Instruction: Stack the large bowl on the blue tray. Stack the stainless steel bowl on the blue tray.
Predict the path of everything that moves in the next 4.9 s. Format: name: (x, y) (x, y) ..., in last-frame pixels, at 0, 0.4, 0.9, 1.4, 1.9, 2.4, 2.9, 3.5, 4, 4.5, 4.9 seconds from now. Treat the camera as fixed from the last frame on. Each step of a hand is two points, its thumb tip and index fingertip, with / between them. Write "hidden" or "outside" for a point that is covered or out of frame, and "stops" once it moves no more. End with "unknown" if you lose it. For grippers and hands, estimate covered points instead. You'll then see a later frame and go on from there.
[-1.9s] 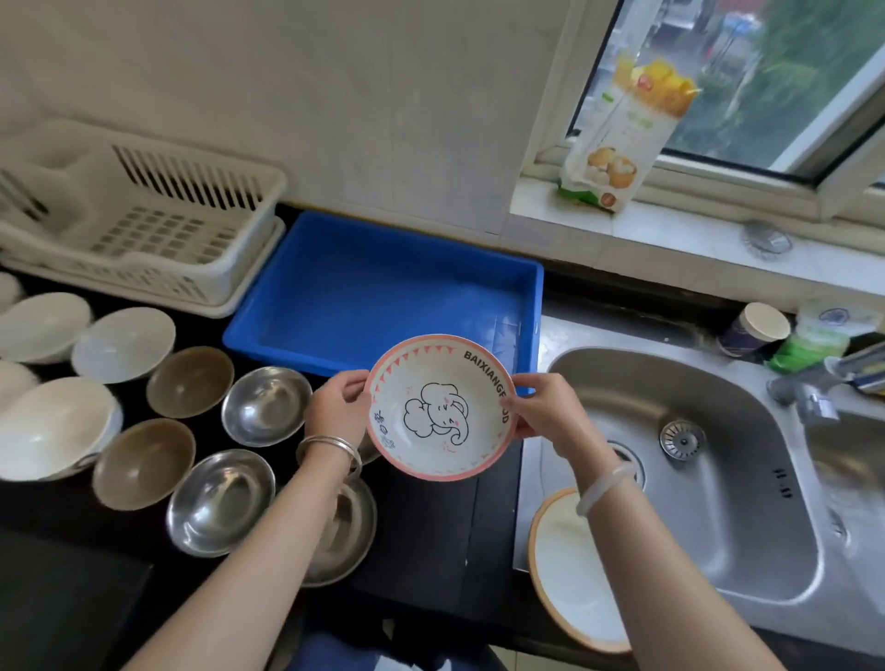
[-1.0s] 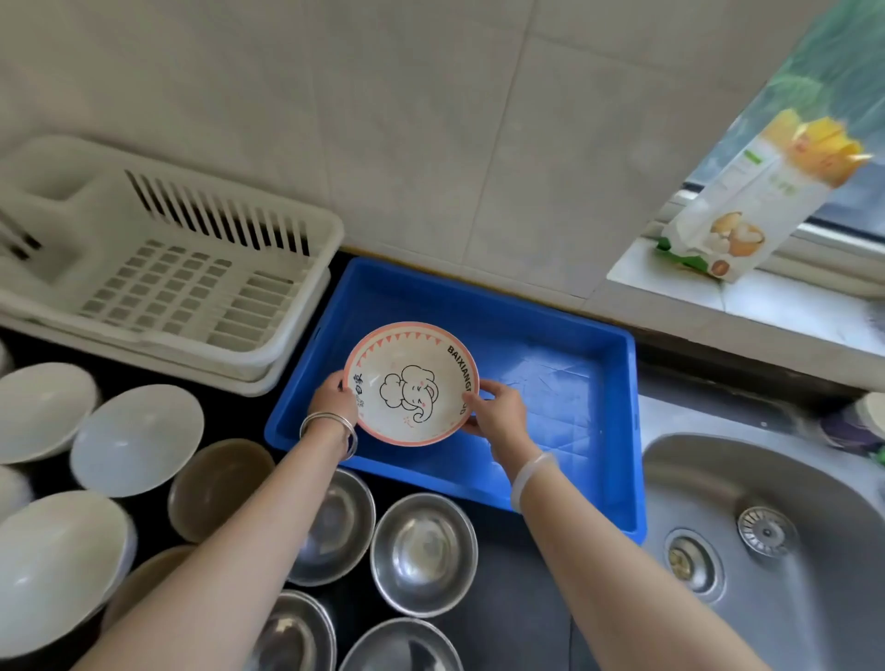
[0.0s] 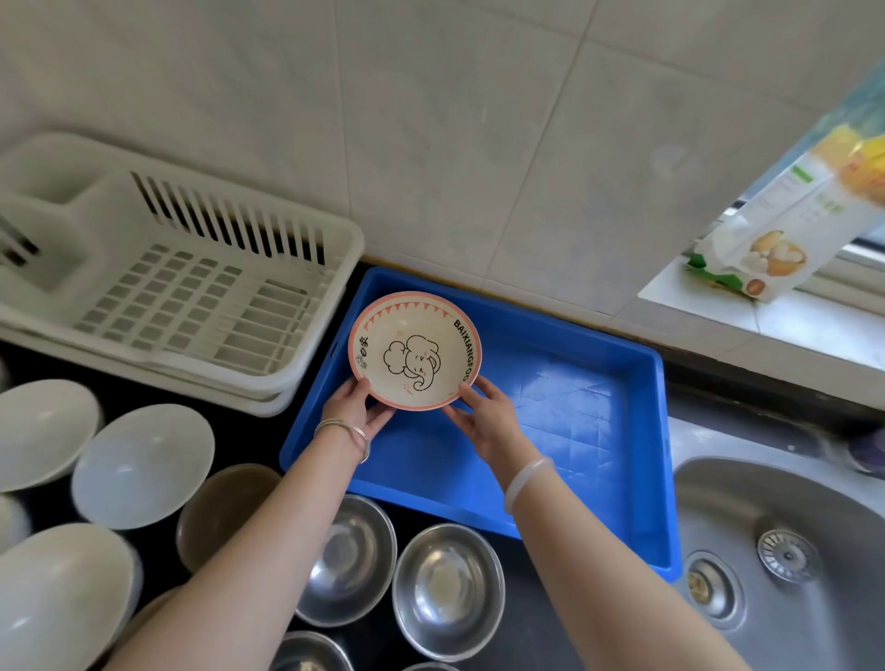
pink-rimmed elephant bowl: (415, 350) (415, 347) (419, 395) stops
orange-rimmed large bowl: outside outside outside outside outside (643, 582) (456, 361) (416, 337) stops
left hand: (372, 378)/(373, 368) (373, 374)/(375, 365) (454, 451)/(456, 432) outside outside (567, 546)/(558, 540) (391, 367)/(396, 360) (364, 349)/(367, 337) (371, 349)/(360, 329) (376, 525)/(376, 514) outside/(400, 645)
right hand: (456, 382)/(462, 372) (460, 381)/(464, 372) (533, 440)/(518, 438) outside outside (714, 602)/(703, 570) (520, 364)/(510, 359) (476, 348)/(460, 342) (477, 335)/(472, 329) (505, 471)/(487, 465) (498, 600)/(491, 575)

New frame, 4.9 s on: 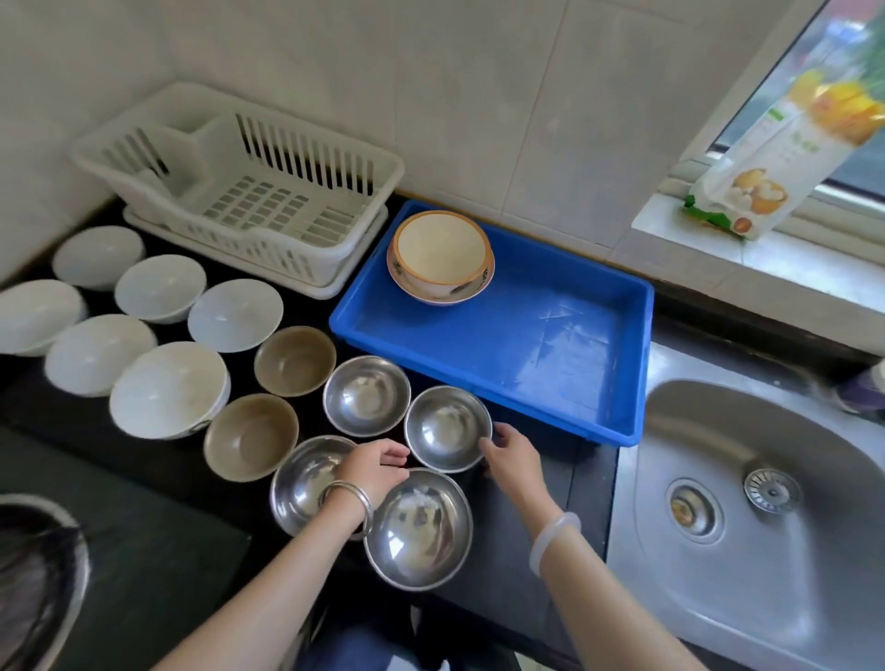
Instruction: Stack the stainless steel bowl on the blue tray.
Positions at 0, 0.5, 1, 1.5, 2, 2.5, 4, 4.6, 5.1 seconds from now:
stainless steel bowl: (448, 427) (476, 422) (489, 467) (477, 472) (494, 424) (537, 331) (533, 277) stops
stainless steel bowl: (419, 528) (432, 511) (445, 478) (454, 483) (477, 448) (528, 346) (525, 291) stops
stainless steel bowl: (307, 484) (307, 484) (307, 484) (307, 484) (307, 484) (307, 484) (307, 484) (307, 484) (325, 485)
left hand: (403, 474)/(406, 456) (417, 466)/(417, 458) (428, 449)/(431, 435) (431, 463)/(431, 450) (445, 415)/(446, 403) (499, 323)/(497, 314) (504, 289)/(504, 292) (446, 362)/(446, 354) (305, 510)/(297, 482)
right hand: (484, 441)/(482, 429) (519, 444)/(500, 437) (528, 469)/(524, 465) (512, 473)/(514, 465) (530, 426)/(527, 417) (568, 335)/(569, 336) (564, 288)/(556, 291) (512, 352)/(500, 356) (394, 408)/(396, 398)

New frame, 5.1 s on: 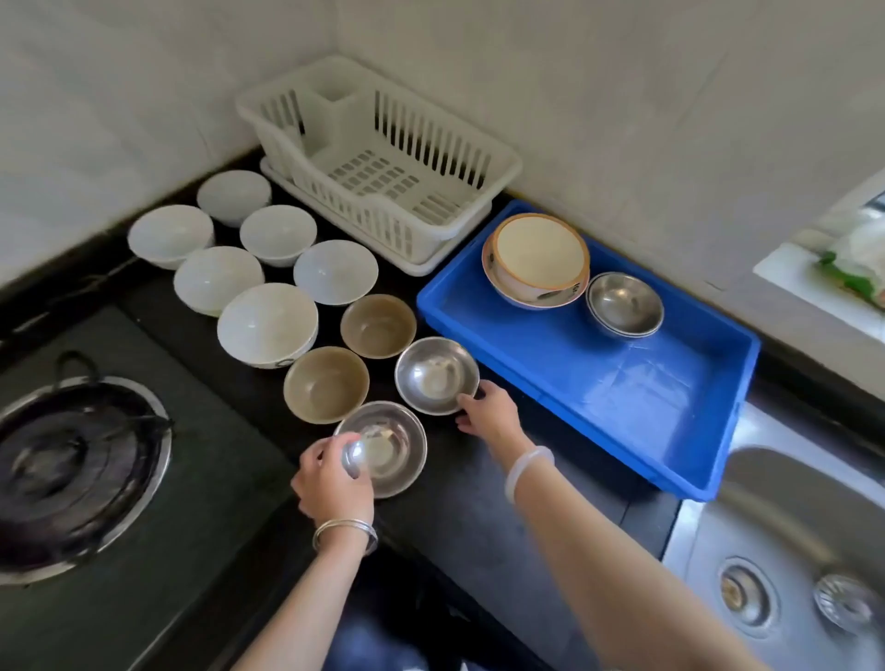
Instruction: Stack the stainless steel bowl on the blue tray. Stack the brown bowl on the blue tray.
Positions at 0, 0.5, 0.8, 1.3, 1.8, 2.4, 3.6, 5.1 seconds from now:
stainless steel bowl: (437, 375) (434, 392) (412, 446) (406, 449) (496, 374) (631, 305) (629, 295) (628, 296)
stainless steel bowl: (382, 448) (395, 452) (381, 461) (405, 461) (492, 385) (625, 315) (621, 312) hidden
left hand: (359, 466)/(357, 438) (356, 463)/(353, 442) (353, 443)/(366, 443) (365, 455)/(369, 448) (452, 368)/(455, 372) (593, 308)/(602, 303) (604, 309)/(592, 294) (305, 410)/(285, 384)
right hand: (458, 395)/(461, 387) (466, 408)/(457, 401) (454, 441)/(449, 444) (442, 447)/(443, 438) (530, 384)/(525, 380) (662, 319)/(658, 322) (661, 313)/(657, 312) (413, 343)/(403, 334)

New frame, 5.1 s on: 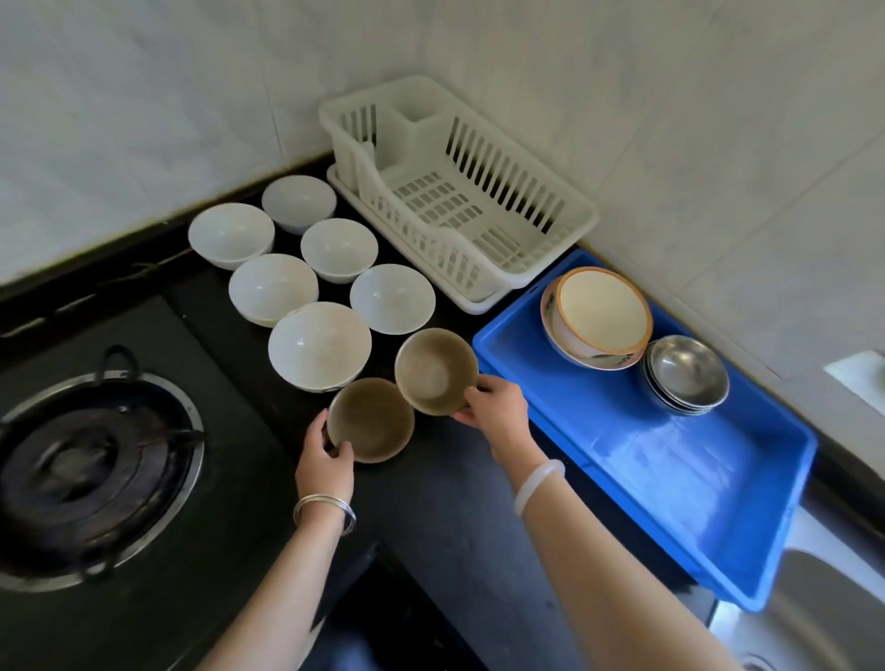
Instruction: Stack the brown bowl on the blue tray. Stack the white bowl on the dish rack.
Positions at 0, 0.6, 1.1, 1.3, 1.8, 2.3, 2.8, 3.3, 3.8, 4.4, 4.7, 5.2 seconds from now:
brown bowl: (437, 371) (380, 419) (384, 421) (425, 410) (694, 452) (730, 456) (739, 433) stops
brown bowl: (371, 419) (377, 431) (382, 433) (421, 421) (679, 461) (717, 464) (728, 441) stops
white bowl: (393, 299) (393, 299) (393, 299) (393, 299) (393, 299) (393, 299) (393, 299) (393, 299) (393, 299) (393, 299) (397, 301) (362, 305)
left hand: (346, 442)/(327, 410) (342, 427)/(337, 414) (345, 423)/(344, 410) (386, 409)/(390, 392) (668, 442)/(661, 428) (701, 453)/(717, 452) (717, 436)/(732, 434) (723, 434)/(717, 428) (618, 415)/(615, 406) (305, 381)/(287, 347) (295, 377)/(267, 352) (295, 372)/(281, 355)
right hand: (467, 390)/(458, 379) (416, 412)/(415, 399) (417, 420)/(414, 409) (460, 416)/(459, 402) (710, 490)/(705, 475) (729, 488)/(725, 477) (748, 466)/(740, 462) (763, 459)/(749, 457) (680, 451)/(661, 440) (413, 327)/(417, 324) (413, 330)/(417, 321) (400, 323)/(391, 315)

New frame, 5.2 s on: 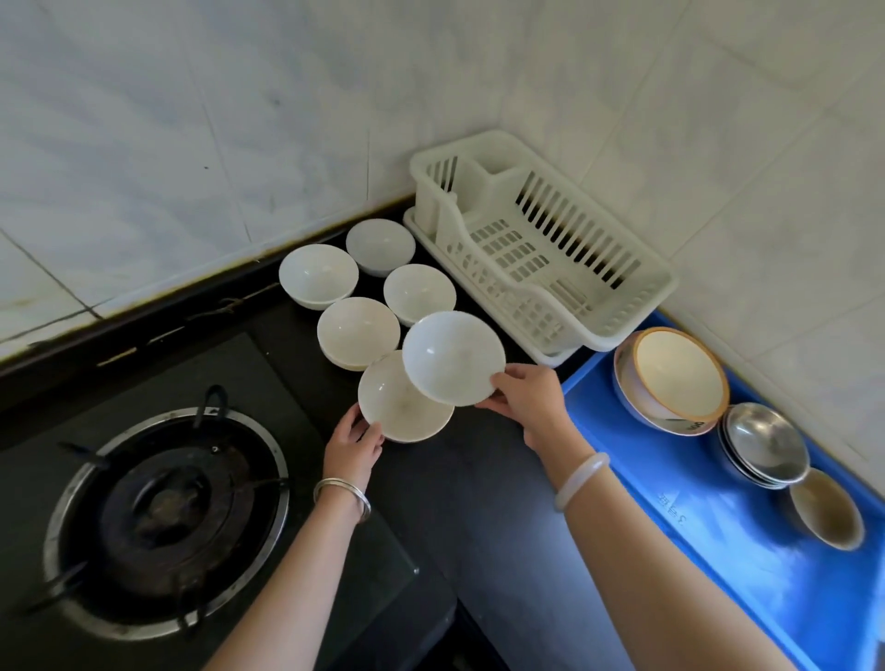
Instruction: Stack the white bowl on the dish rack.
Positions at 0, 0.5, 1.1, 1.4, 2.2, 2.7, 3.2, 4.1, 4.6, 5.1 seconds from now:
white bowl: (454, 358) (413, 394) (407, 395) (412, 385) (533, 209) (518, 217) stops
white bowl with dark markings: (401, 400) (392, 408) (407, 417) (413, 409) (530, 240) (515, 246) stops
white bowl: (419, 295) (419, 295) (419, 295) (419, 295) (419, 295) (419, 295) (419, 295) (419, 295) (426, 288) (362, 318)
white bowl: (358, 332) (358, 332) (358, 332) (358, 332) (358, 332) (358, 332) (358, 332) (358, 332) (359, 336) (360, 356)
left hand: (383, 421)/(364, 401) (375, 414)/(362, 395) (372, 412)/(364, 394) (377, 399)/(371, 380) (507, 209)/(504, 205) (495, 216)/(491, 213) (491, 215)/(497, 214) (367, 320)/(355, 295) (334, 349)/(316, 324) (316, 327)/(323, 323)
right hand: (492, 380)/(486, 373) (454, 399)/(447, 397) (442, 405)/(439, 385) (452, 392)/(446, 371) (561, 224)/(555, 223) (545, 231)/(538, 231) (552, 219)/(545, 229) (451, 301)/(462, 300) (450, 308)/(443, 301) (395, 314)/(394, 315)

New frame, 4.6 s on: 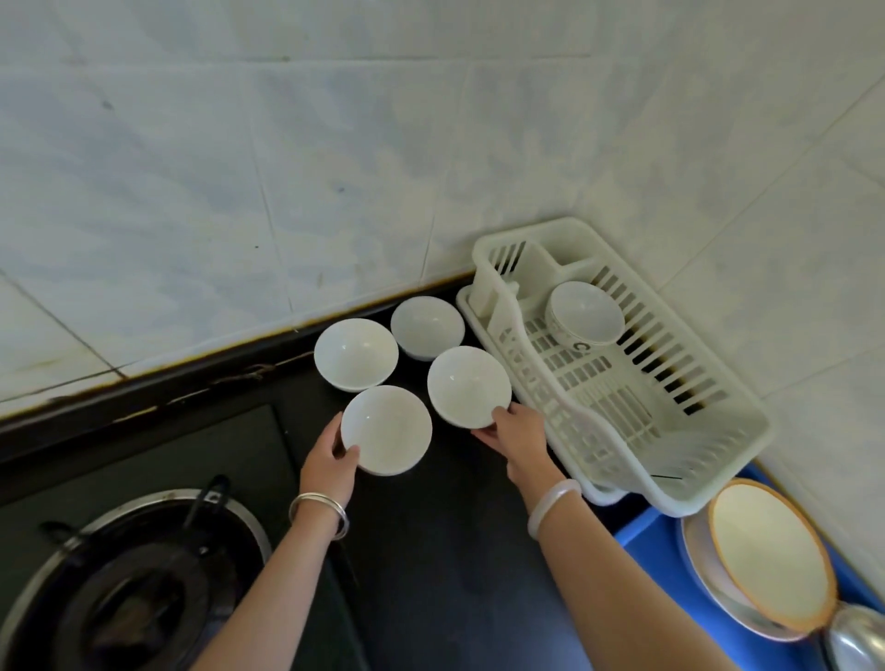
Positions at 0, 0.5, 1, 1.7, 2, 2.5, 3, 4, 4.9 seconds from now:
white bowl: (469, 386) (391, 419) (387, 426) (518, 354) (641, 349) (661, 390) stops
white bowl: (386, 430) (383, 458) (385, 454) (512, 392) (632, 385) (650, 419) (646, 423) (641, 416) (641, 416)
white bowl: (427, 327) (427, 327) (427, 327) (427, 327) (427, 327) (427, 327) (427, 327) (427, 327) (390, 310)
left hand: (355, 446)/(342, 410) (340, 420)/(349, 413) (349, 436)/(345, 412) (476, 352)/(481, 330) (600, 340)/(600, 325) (628, 388)/(637, 372) (628, 391)/(627, 376) (376, 384)/(359, 362) (329, 375)/(319, 361)
right hand: (491, 415)/(485, 403) (429, 419)/(428, 421) (423, 430)/(427, 414) (561, 344)/(554, 347) (683, 335)/(671, 353) (687, 366)/(682, 385) (683, 384)/(682, 395) (465, 357)/(458, 363) (423, 326)/(417, 323)

